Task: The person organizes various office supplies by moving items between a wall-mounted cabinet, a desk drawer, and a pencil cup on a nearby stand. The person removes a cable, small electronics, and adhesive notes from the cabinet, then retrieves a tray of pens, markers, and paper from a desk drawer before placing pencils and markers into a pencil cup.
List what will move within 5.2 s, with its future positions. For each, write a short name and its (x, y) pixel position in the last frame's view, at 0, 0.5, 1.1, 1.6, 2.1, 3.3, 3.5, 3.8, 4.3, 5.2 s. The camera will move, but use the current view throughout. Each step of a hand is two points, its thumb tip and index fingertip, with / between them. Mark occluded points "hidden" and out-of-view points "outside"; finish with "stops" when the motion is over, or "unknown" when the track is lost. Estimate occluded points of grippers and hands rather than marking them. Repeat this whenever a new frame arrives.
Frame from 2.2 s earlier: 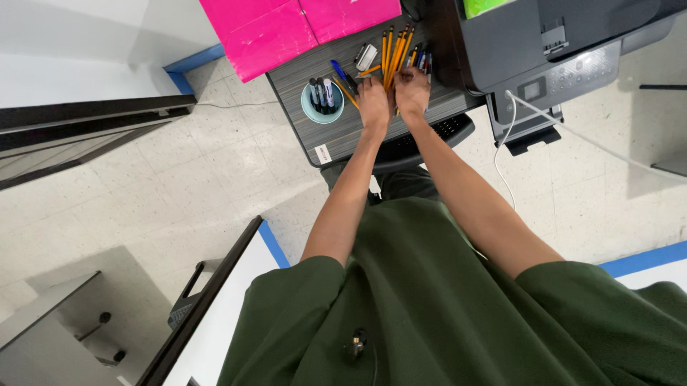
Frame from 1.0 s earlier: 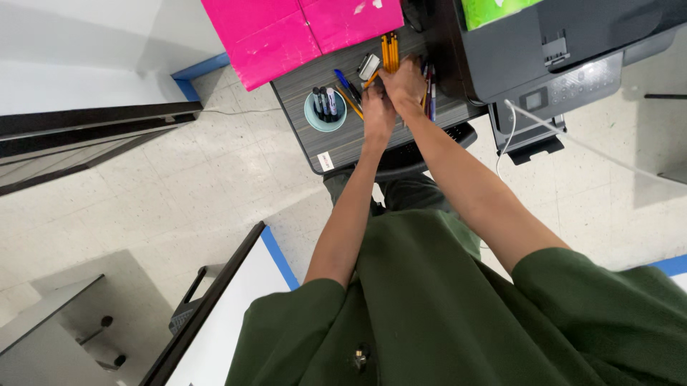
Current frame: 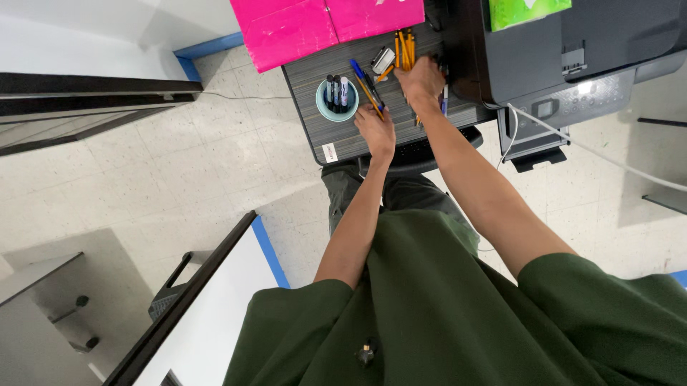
bunch of yellow pencils: (409, 66) (424, 69) (460, 96) (467, 107) (514, 118) (439, 117) (437, 115) (436, 111) (428, 116) (448, 112)
yellow and black pencil: hidden hidden hidden (427, 83) (427, 83) (423, 76) (420, 80) (423, 96) (417, 106) hidden
yellow pencil: hidden hidden hidden hidden (436, 110) (452, 106) (447, 105) (440, 98) (434, 91) hidden
gray pen: hidden hidden hidden (420, 84) (420, 84) (415, 80) (415, 83) (420, 90) (420, 99) (403, 155)
left hand: (387, 109)/(371, 107) (381, 113)/(376, 111) (400, 78)/(439, 73) (418, 88)/(443, 93) (431, 119)/(420, 116) (412, 111)/(405, 96) (417, 110)/(405, 100) (414, 106)/(414, 103) (409, 117)/(410, 115) (407, 90)/(435, 77)
right hand: (395, 70)/(416, 70) (411, 64)/(411, 77) (439, 89)/(442, 89) (444, 101)/(449, 105) (504, 94)/(510, 121) (430, 122)/(441, 114) (427, 117)/(431, 123) (423, 106)/(425, 114) (417, 99)/(414, 116) (424, 106)/(430, 112)

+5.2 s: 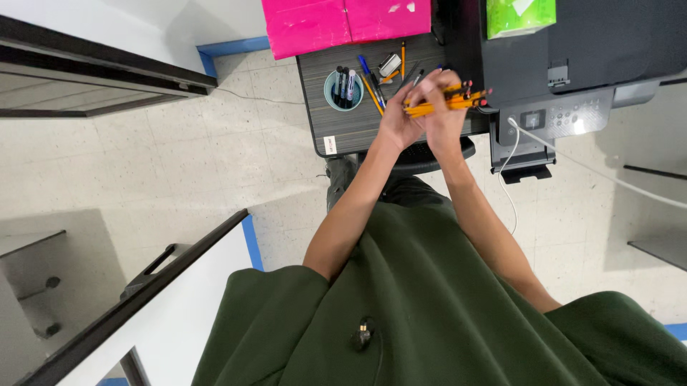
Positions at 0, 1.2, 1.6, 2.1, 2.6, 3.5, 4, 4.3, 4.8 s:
bunch of yellow pencils: (445, 103) (422, 60) (416, 60) (418, 74) (413, 101) (448, 55) (442, 60) (400, 80) (353, 73)
yellow pencil: (372, 95) (372, 105) (387, 115) (376, 123) hidden hidden hidden hidden hidden
short yellow pencil: (390, 77) (390, 77) (403, 88) (401, 95) stops
left hand: (410, 85)/(437, 76) (379, 116)/(375, 120) (377, 127)/(375, 125) (352, 83)/(363, 84) (386, 38)/(403, 46) (397, 49)/(421, 51) (389, 57)/(412, 60) (395, 129)/(390, 123) (356, 100)/(353, 96)
right hand: (424, 86)/(428, 93) (405, 56)/(411, 57) (399, 63)/(413, 66) (400, 76)/(405, 82) (402, 97)/(403, 104) (419, 55)/(425, 43) (431, 26)/(427, 60) (377, 59)/(383, 84) (336, 69)/(337, 57)

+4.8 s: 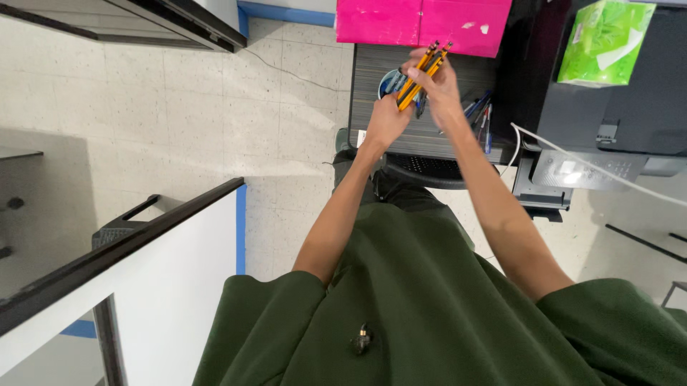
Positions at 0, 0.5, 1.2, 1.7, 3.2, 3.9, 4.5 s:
bunch of yellow pencils: (422, 77) (414, 74) (405, 76) (406, 72) (409, 76) (406, 81) (404, 81)
left hand: (412, 104)/(408, 99) (396, 94)/(391, 84) (409, 112)/(385, 65) (397, 110)/(387, 65) (408, 97)/(415, 54) (408, 98)/(417, 63) (410, 97)/(410, 62)
right hand: (414, 70)/(417, 58) (412, 81)/(416, 77) (412, 87)/(413, 83) (407, 98)/(407, 82) (423, 87)/(427, 73) (421, 81)/(425, 70) (412, 77)/(416, 63)

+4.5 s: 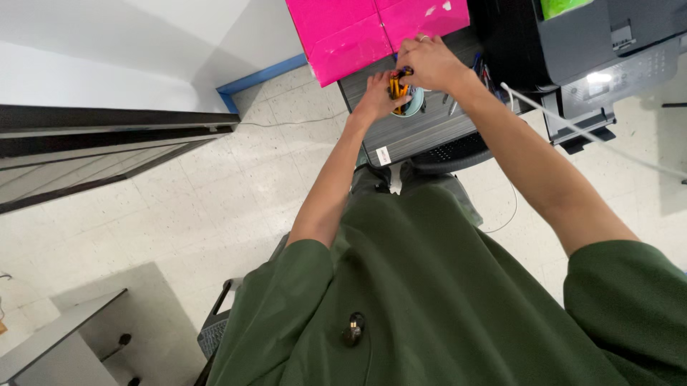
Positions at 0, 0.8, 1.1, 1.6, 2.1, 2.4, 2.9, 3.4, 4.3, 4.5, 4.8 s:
black-capped marker: hidden (432, 77) (443, 72) (441, 89) (444, 85) (446, 83) (449, 79) (450, 68) (414, 89) stops
left hand: (410, 100)/(394, 69) (401, 93)/(394, 58) (418, 110)/(387, 53) (418, 88)/(401, 62) (407, 86)/(403, 71) (411, 89)/(409, 73) (414, 89)/(391, 53) (386, 80)/(379, 74) (403, 89)/(398, 80) (400, 88)/(394, 78) (397, 89)/(393, 75)
right hand: (405, 84)/(402, 70) (447, 70)/(443, 69) (452, 69)/(448, 67) (463, 63)/(460, 60) (416, 83)/(416, 72) (422, 82)/(421, 74) (467, 64)/(465, 72) (468, 47)/(470, 58) (419, 86)/(423, 74) (420, 90)/(422, 78) (415, 86)/(417, 75)

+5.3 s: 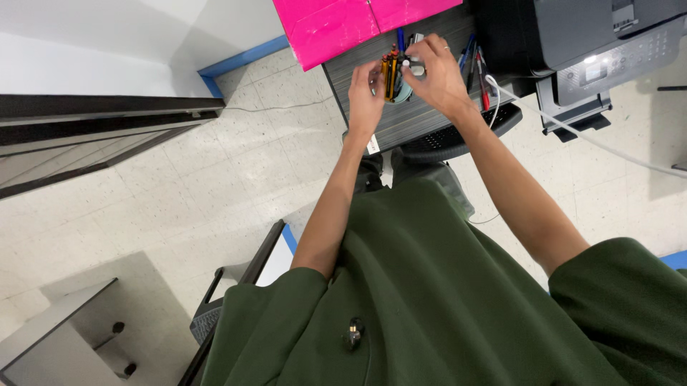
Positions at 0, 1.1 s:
right hand: (405, 71)/(410, 54) (393, 94)/(401, 91)

